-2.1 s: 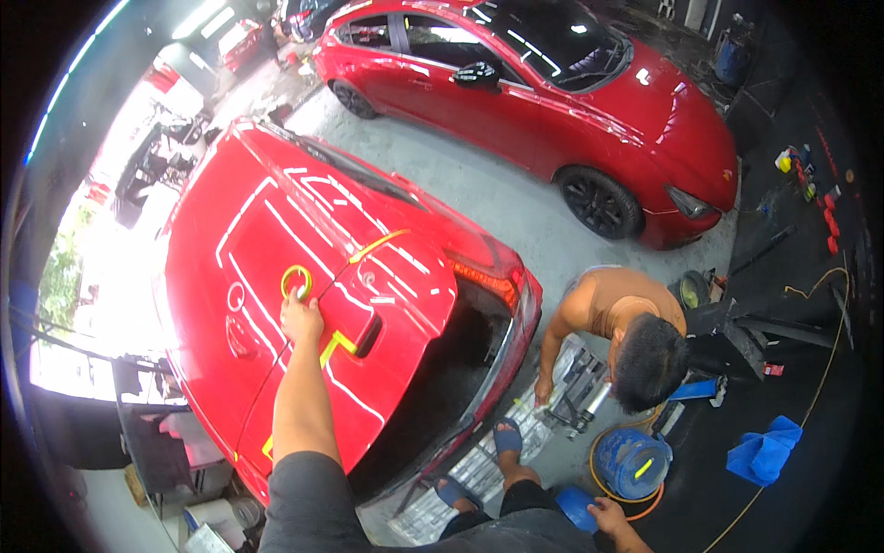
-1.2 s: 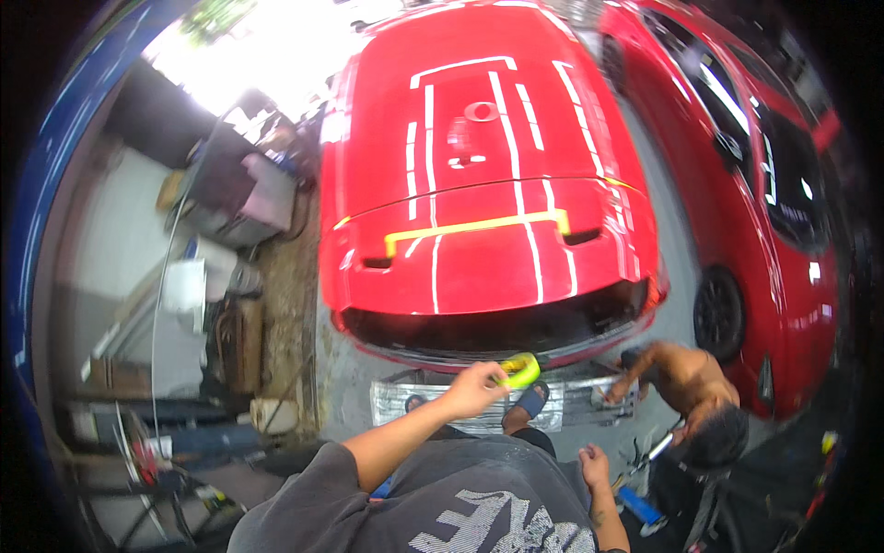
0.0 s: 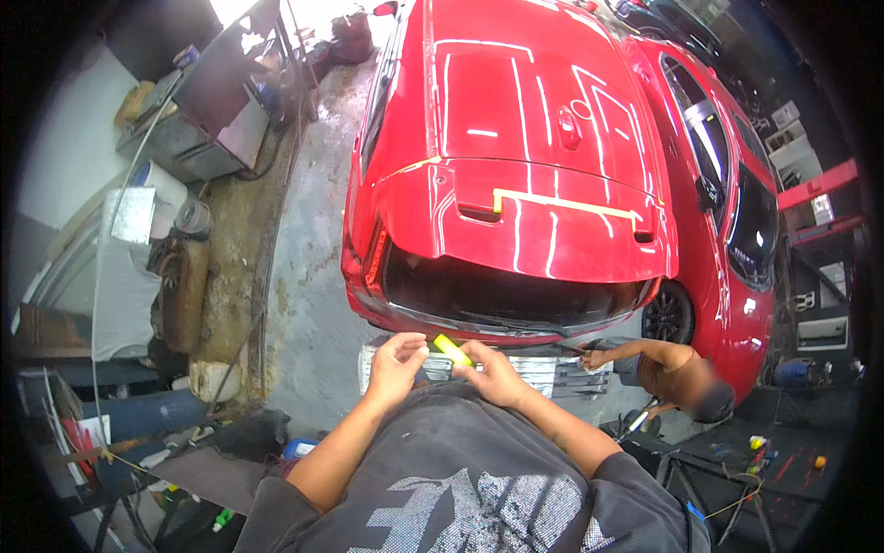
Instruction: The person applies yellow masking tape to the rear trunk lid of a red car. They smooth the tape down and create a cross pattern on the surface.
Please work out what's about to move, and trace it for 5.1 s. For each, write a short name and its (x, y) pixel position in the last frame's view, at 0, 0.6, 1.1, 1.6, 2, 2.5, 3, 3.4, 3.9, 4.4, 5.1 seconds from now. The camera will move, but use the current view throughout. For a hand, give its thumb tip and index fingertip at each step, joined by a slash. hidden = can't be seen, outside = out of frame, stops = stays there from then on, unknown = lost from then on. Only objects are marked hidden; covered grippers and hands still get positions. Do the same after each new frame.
roll of yellow masking tape: (453, 351) (544, 335) (538, 327) (479, 360) (471, 372) (469, 371) (528, 347) (525, 336) (532, 330) stops
left hand: (426, 353)/(423, 338) (491, 308)/(485, 311) (525, 344)/(528, 334) (475, 344)/(474, 341) (455, 326)/(464, 323) (468, 339)/(468, 343) (518, 191)/(512, 189) (511, 128)/(504, 124) (514, 134)/(509, 110) (504, 227)/(518, 190) (491, 271)/(531, 235)
right hand: (455, 370)/(456, 358) (536, 352)/(534, 344) (520, 344)/(520, 329) (470, 364)/(476, 346) (480, 357)/(475, 353) (497, 374)/(479, 360) (513, 358)/(523, 358) (519, 337)/(523, 338) (519, 341)/(544, 326) (526, 338)/(543, 325) (530, 336)/(543, 323)

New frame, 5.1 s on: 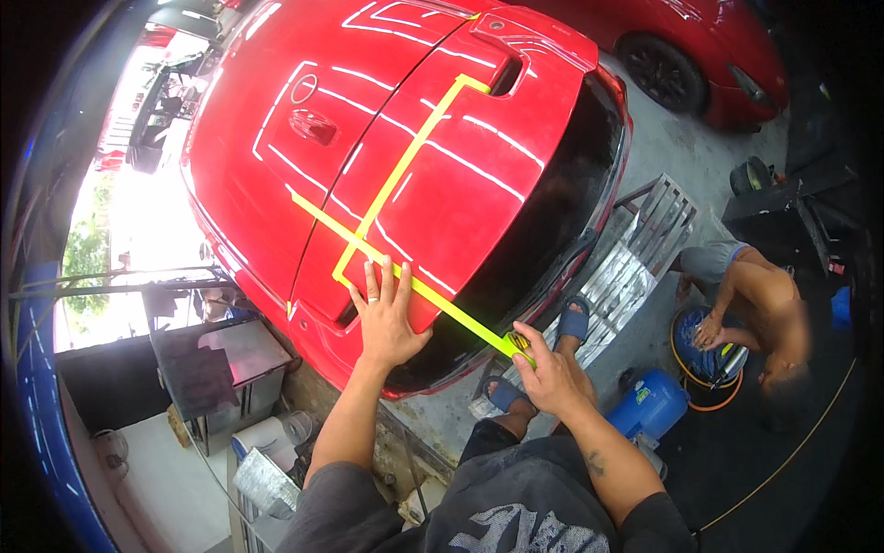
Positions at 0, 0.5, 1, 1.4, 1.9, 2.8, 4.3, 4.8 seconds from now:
roll of yellow masking tape: (519, 347) (519, 336) (496, 327) (514, 363) (582, 369) (501, 420) (523, 451) (525, 422)
left hand: (425, 330)/(405, 263) (445, 329)/(400, 269) (459, 302)/(435, 266) (455, 293)/(440, 261) (415, 269)/(370, 232) (450, 377)/(463, 373) (352, 346)/(350, 340) (316, 266)/(317, 265)
right hand: (519, 357)/(521, 324) (516, 337)/(521, 306) (495, 327)/(505, 296) (513, 368)/(526, 337) (585, 372)/(603, 342) (502, 438)/(515, 381) (511, 456)/(518, 442) (518, 437)/(523, 402)

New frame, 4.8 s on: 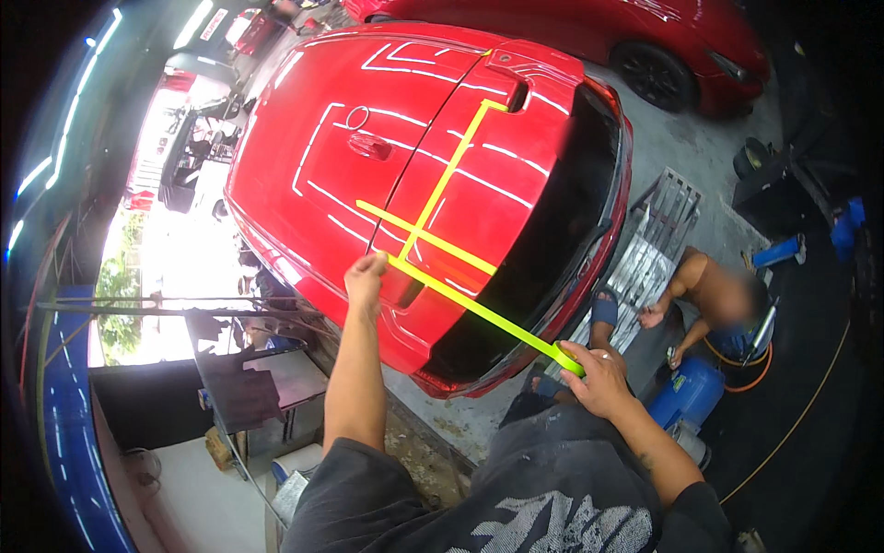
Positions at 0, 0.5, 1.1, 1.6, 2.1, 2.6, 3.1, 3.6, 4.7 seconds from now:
roll of yellow masking tape: (569, 361) (538, 291) (532, 294) (531, 283) (562, 301) (547, 299) (536, 292) (545, 288) (526, 280)
left hand: (382, 254)/(383, 256) (362, 198)/(357, 200) (362, 202)/(357, 204) (356, 201)/(342, 202) (365, 214)/(359, 216) (365, 205)/(362, 209) (358, 204)/(353, 208) (385, 220)/(367, 203) (506, 267)/(474, 250)
right hand: (564, 376)/(565, 343) (533, 303)/(524, 276) (530, 309)/(520, 282) (538, 299)/(524, 279) (559, 313)/(552, 285) (552, 319)/(543, 294) (536, 309)/(526, 287) (547, 308)/(533, 287) (530, 293)/(514, 276)

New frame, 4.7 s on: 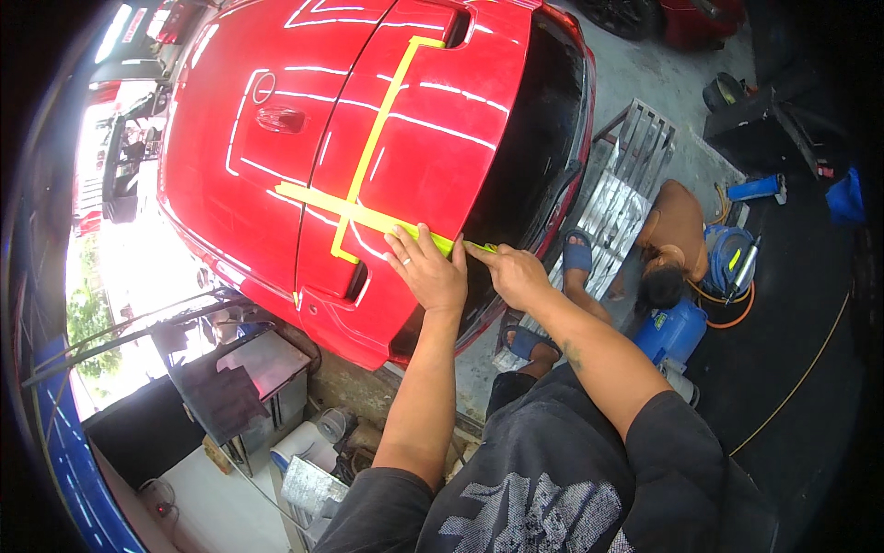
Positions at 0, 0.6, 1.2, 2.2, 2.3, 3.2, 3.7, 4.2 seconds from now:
roll of yellow masking tape: (486, 250) (591, 298) (679, 402) (681, 354) (686, 355) (698, 220) (687, 209) (667, 230)
left hand: (460, 238)/(418, 224) (460, 238)/(392, 218) (478, 255)/(415, 229) (433, 289)/(386, 265) (441, 283)/(394, 258) (396, 211)/(352, 207) (589, 271)/(574, 255) (568, 263)/(551, 242)
right hand: (492, 265)/(471, 247) (600, 296)/(594, 288) (678, 405)/(677, 400) (673, 362)/(692, 337) (676, 363)/(695, 338) (706, 232)/(709, 199) (694, 228)/(690, 215) (674, 266)/(672, 252)

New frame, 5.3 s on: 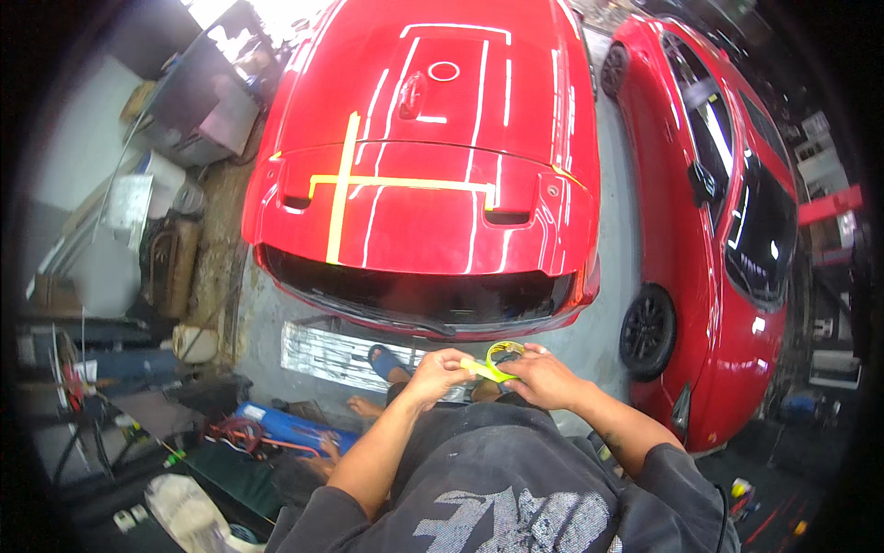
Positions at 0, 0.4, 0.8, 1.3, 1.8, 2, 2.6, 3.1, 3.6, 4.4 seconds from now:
roll of yellow masking tape: (504, 361) (506, 276) (460, 171) (442, 158) (445, 155) (446, 147) (450, 134) (452, 139) (447, 139) (454, 117)
left hand: (472, 371)/(472, 362) (442, 322)/(441, 319) (444, 287)/(446, 285) (440, 283)/(445, 280) (428, 276)/(441, 272) (435, 274)/(444, 271) (436, 284)/(436, 281) (483, 244)/(433, 222) (496, 188)/(444, 176) (495, 172)/(439, 161)
right hand: (508, 387)/(501, 370) (498, 290)/(498, 277) (455, 183)/(465, 161) (440, 185)/(451, 163) (442, 186)/(454, 162) (449, 173)/(457, 149) (447, 156)/(458, 136) (450, 157)/(459, 138) (450, 159)/(457, 143) (450, 141)/(465, 126)

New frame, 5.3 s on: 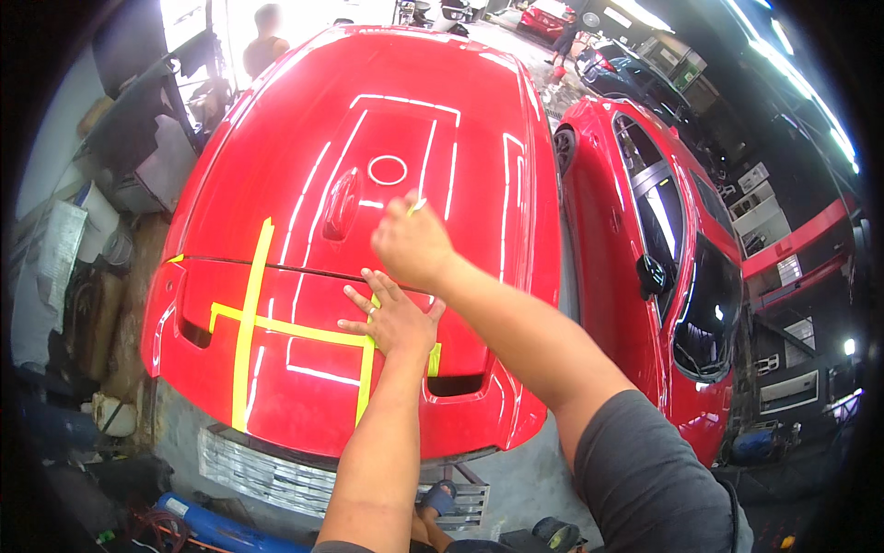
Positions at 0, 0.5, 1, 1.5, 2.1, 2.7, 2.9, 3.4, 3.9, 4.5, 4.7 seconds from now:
roll of yellow masking tape: (413, 212) (542, 435) (596, 532) (558, 542) (507, 531) (521, 536) (526, 539) (541, 545) hidden hidden hidden
right hand: (383, 239)/(395, 234) (537, 434)/(550, 434) (587, 532)/(597, 525) (561, 535)/(568, 537) (515, 528)/(518, 530) outside outside (531, 546)/(551, 531) unknown

